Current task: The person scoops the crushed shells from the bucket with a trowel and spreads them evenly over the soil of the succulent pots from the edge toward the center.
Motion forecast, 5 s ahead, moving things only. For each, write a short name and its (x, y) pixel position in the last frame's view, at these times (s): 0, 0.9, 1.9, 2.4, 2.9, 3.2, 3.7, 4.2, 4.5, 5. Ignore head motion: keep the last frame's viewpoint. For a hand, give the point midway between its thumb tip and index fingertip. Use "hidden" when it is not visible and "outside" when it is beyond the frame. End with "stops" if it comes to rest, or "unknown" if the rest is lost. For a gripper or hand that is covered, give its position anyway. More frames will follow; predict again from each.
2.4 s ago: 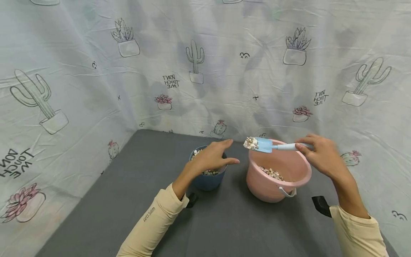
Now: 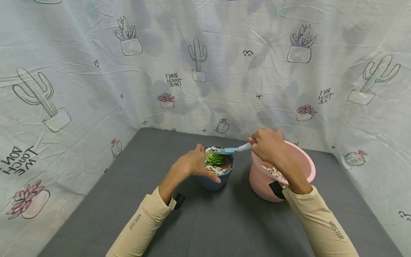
light blue trowel: (235, 150) (256, 146) (293, 167) (280, 172) (279, 169) (288, 162) (295, 157) (289, 151) (266, 147) (237, 148)
left hand: (210, 167) (214, 158) (260, 165) (263, 176) (262, 175) (260, 176) (260, 172) (252, 161) (222, 152) (207, 159)
right hand: (249, 141) (276, 144) (301, 160) (293, 168) (294, 164) (307, 155) (318, 152) (315, 148) (287, 142) (251, 141)

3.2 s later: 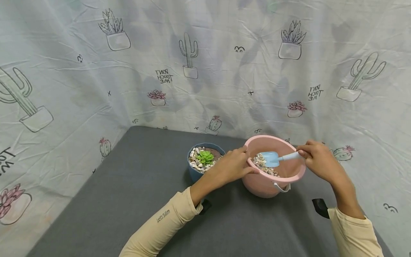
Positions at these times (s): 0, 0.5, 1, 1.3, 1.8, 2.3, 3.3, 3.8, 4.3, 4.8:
light blue trowel: (279, 158) (286, 154) (281, 148) (258, 145) (229, 146) (227, 144) (232, 142) (254, 140) (291, 156) (281, 167)
left hand: (252, 173) (252, 169) (244, 158) (214, 150) (200, 158) (200, 158) (200, 158) (201, 157) (216, 152) (256, 169)
right hand: (297, 152) (308, 148) (305, 144) (278, 139) (243, 139) (237, 137) (244, 136) (273, 134) (305, 149) (287, 164)

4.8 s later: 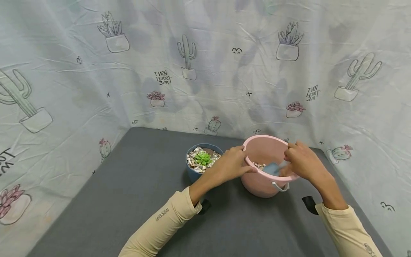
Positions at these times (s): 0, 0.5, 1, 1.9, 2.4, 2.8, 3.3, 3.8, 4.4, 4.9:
light blue trowel: (278, 167) (268, 165) (279, 157) (266, 143) (236, 142) (227, 144) (229, 145) (234, 144) (258, 134) (268, 158)
left hand: (253, 169) (251, 169) (251, 164) (212, 149) (197, 158) stops
right hand: (284, 164) (282, 160) (299, 150) (288, 138) (253, 135) (242, 138) (242, 137) (246, 137) (275, 127) (282, 151)

